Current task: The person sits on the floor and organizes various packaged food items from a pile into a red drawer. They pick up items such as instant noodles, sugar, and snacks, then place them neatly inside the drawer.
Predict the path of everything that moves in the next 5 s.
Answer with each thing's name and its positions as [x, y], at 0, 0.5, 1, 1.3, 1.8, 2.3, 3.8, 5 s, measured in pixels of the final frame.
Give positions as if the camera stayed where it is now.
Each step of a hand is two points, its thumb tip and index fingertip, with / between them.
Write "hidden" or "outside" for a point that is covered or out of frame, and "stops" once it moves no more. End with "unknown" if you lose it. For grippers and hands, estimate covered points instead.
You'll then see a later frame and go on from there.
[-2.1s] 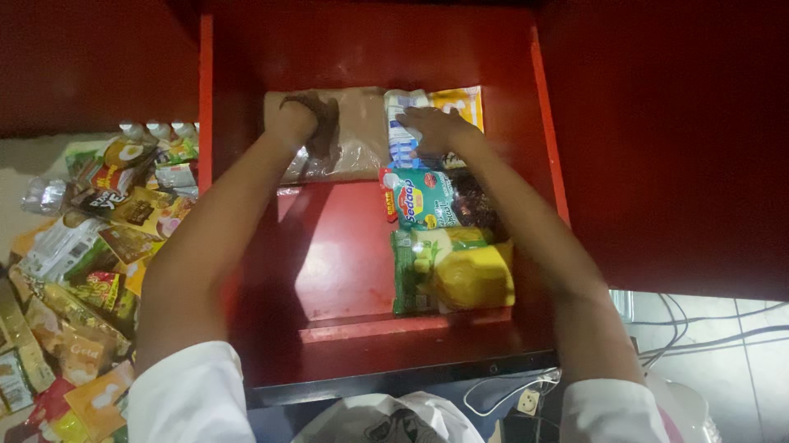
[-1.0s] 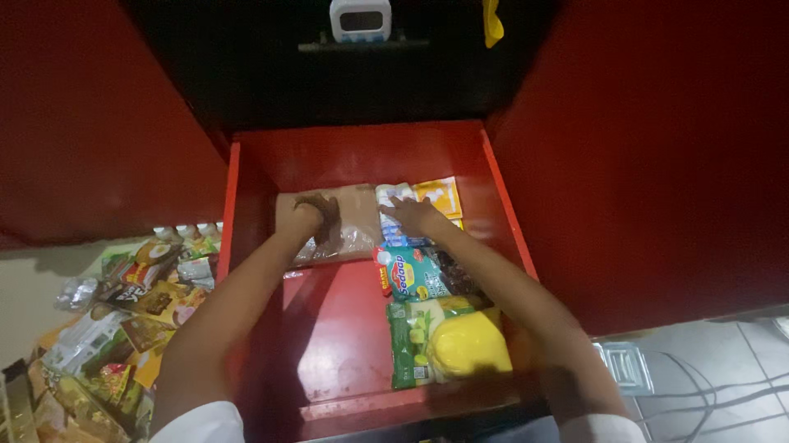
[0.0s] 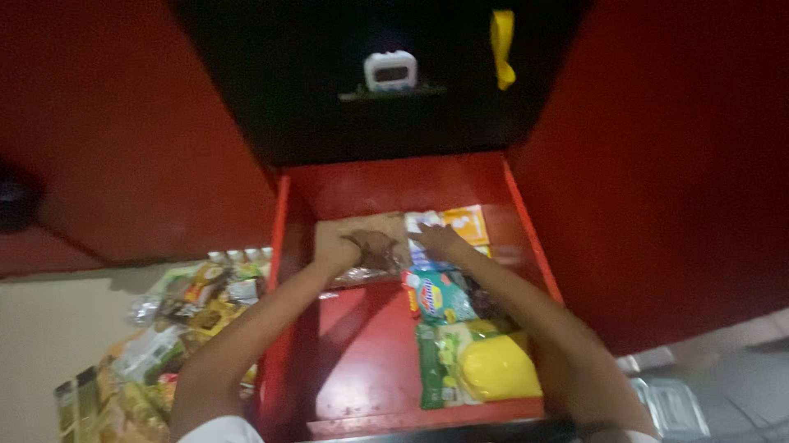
Indomie instant noodle packet: hidden hidden hidden hidden hidden hidden [181, 328] [426, 230]
white and green food pouch: [148, 352] [148, 352] [148, 352] [148, 352] [148, 352] [131, 322] [120, 310] [120, 310]
left hand: [365, 238]/[362, 225] [145, 314]/[148, 308] [123, 382]/[119, 391] [151, 380]/[122, 368] [183, 377]/[167, 375] [133, 381]/[123, 383] [195, 361]/[156, 313] [378, 186]/[393, 208]
right hand: [426, 248]/[410, 234] [232, 269]/[242, 260] [255, 298]/[253, 282] [220, 311]/[220, 296] [217, 318]/[208, 307] [215, 317]/[203, 308] [205, 289]/[204, 275] [433, 218]/[425, 212]

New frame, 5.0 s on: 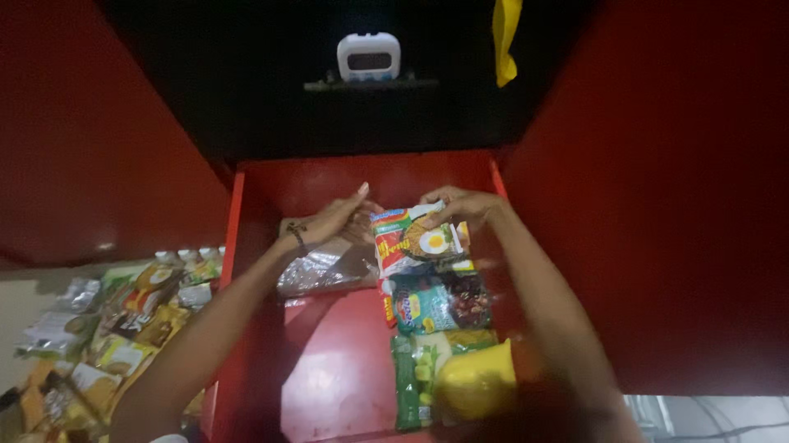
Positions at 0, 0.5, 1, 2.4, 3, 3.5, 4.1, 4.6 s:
Indomie instant noodle packet: [419, 240] [388, 224] [392, 208] [392, 217] [392, 222] [389, 212] [380, 213] [383, 198]
left hand: [366, 194]/[383, 214] [373, 201]/[361, 202] [367, 186]/[363, 195] [383, 208]/[378, 203] [386, 214]/[376, 206] [377, 201]/[371, 200] [367, 193]/[367, 191] [369, 200]/[367, 193]
right hand: [427, 228]/[417, 219] [421, 228]/[410, 212] [416, 216]/[411, 198] [417, 199]/[412, 187] [414, 202]/[411, 191] [417, 194]/[415, 183] [418, 203]/[411, 187] [416, 211]/[410, 186]

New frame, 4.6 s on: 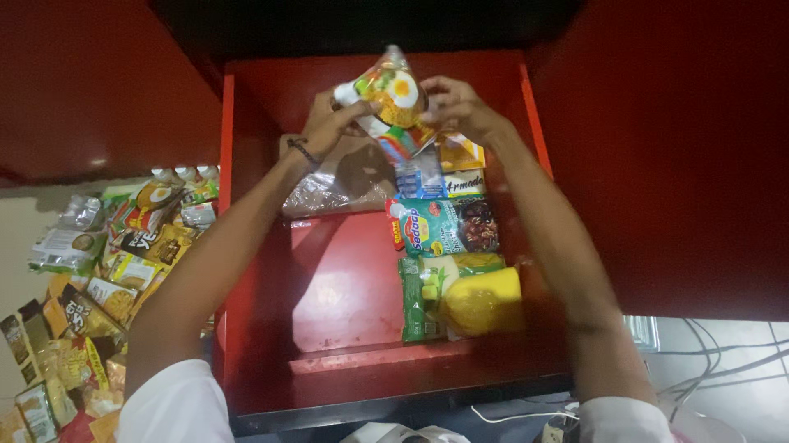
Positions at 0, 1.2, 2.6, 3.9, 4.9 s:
Indomie instant noodle packet: [388, 105] [458, 155] [460, 154] [295, 316] [328, 311]
left hand: [372, 105]/[370, 97] [354, 127]/[340, 122] [337, 164]/[320, 163] [336, 152]/[326, 152] [347, 167]/[342, 164]
right hand: [427, 122]/[421, 91] [463, 149]/[455, 104] [475, 152]/[465, 130] [322, 328]/[303, 295] [437, 165]/[433, 143]

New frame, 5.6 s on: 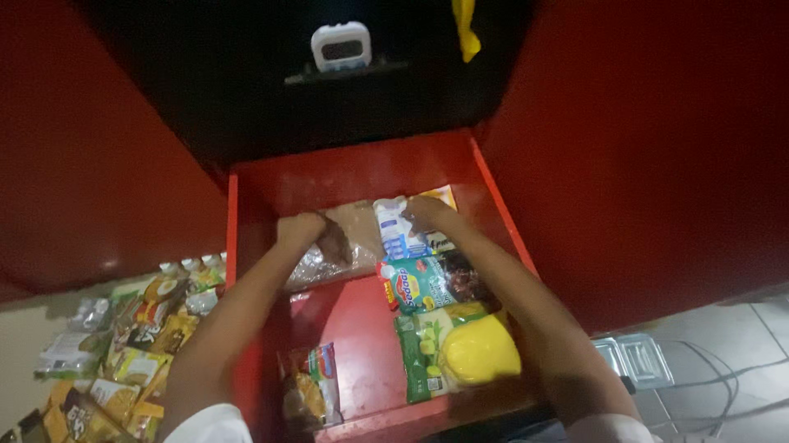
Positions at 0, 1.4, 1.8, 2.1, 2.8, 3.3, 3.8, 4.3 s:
left hand: [319, 220]/[318, 221] [309, 233]/[316, 208] [79, 343]/[84, 337] [73, 414]/[76, 417] [152, 389]/[100, 385] outside [177, 354]/[173, 372] [187, 335]/[189, 341]
right hand: [414, 235]/[408, 218] [386, 196]/[389, 197] [173, 287]/[176, 276] [191, 331]/[180, 320] [206, 329]/[196, 316] [200, 325]/[185, 315] [182, 299]/[179, 284] [170, 296]/[163, 286]

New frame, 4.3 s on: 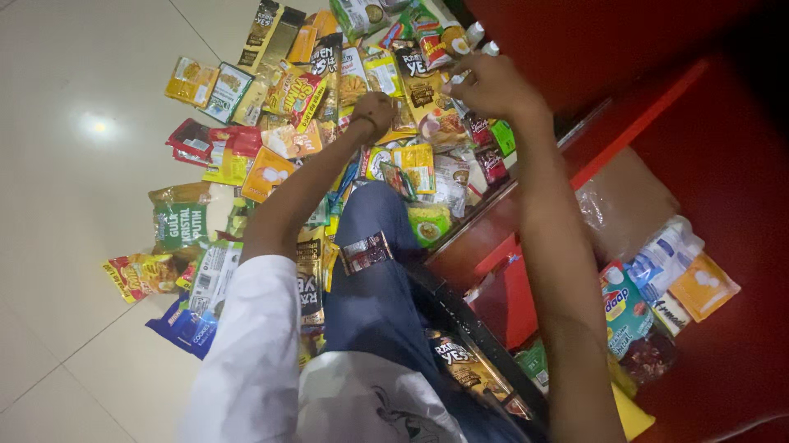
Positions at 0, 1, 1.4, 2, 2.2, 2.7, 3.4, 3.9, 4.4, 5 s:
green and gold Larisst sugar bag: [194, 218] [194, 218] [194, 218] [194, 218] [194, 218] [194, 218] [194, 218] [204, 214] [217, 248] hidden
yellow seasoning sachet with striped edge: [382, 162] [382, 162] [375, 167] [362, 152] [357, 146] [346, 133] [346, 133] [346, 133] hidden hidden
left hand: [395, 109]/[389, 113] [356, 140]/[355, 136] [381, 163]/[369, 142] [361, 134]/[354, 128] [373, 158]/[372, 141] [297, 163]/[289, 156] [243, 183]/[228, 167] [245, 173]/[236, 166] [216, 152]/[211, 167] [430, 160]/[469, 165]
right hand: [448, 92]/[451, 70] [440, 97]/[452, 74] [448, 91]/[458, 75] [445, 92]/[451, 79] [456, 96]/[459, 75] [451, 97]/[459, 75] [443, 102]/[451, 79] [441, 110]/[447, 89] [399, 152]/[400, 134] [553, 287]/[579, 226]

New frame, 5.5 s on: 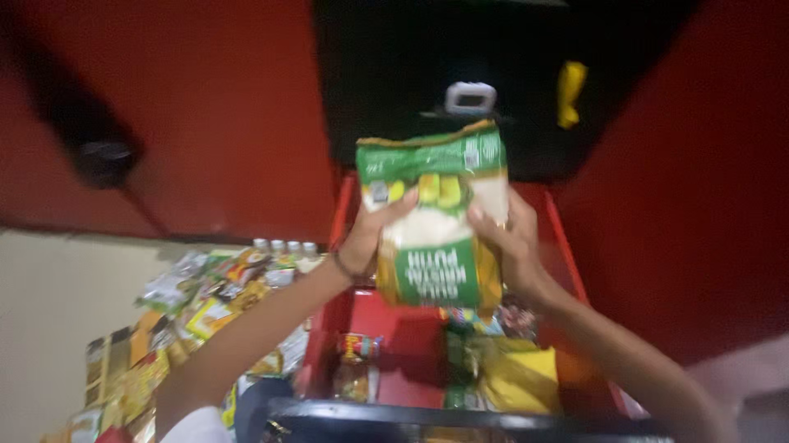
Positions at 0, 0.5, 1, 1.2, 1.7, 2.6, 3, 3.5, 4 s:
green and gold Larisst sugar bag: [434, 219] [450, 246] [475, 241] [451, 215] [472, 211] [470, 231] [470, 237] [462, 240] [468, 236]
left hand: [410, 198]/[429, 188] [436, 222]/[445, 226] [449, 231]/[463, 231] [435, 216]/[445, 214] [381, 167]/[428, 179] [455, 236]/[434, 221] [442, 223]/[444, 218] [430, 215]/[434, 219] [444, 220]/[448, 230]
right hand: [473, 214]/[463, 197] [477, 241]/[474, 234] [496, 242]/[499, 229] [498, 237]/[488, 234] [486, 246]/[491, 236] [489, 262]/[481, 251] [484, 257]/[481, 253] [486, 253]/[496, 230] [473, 266]/[475, 259]

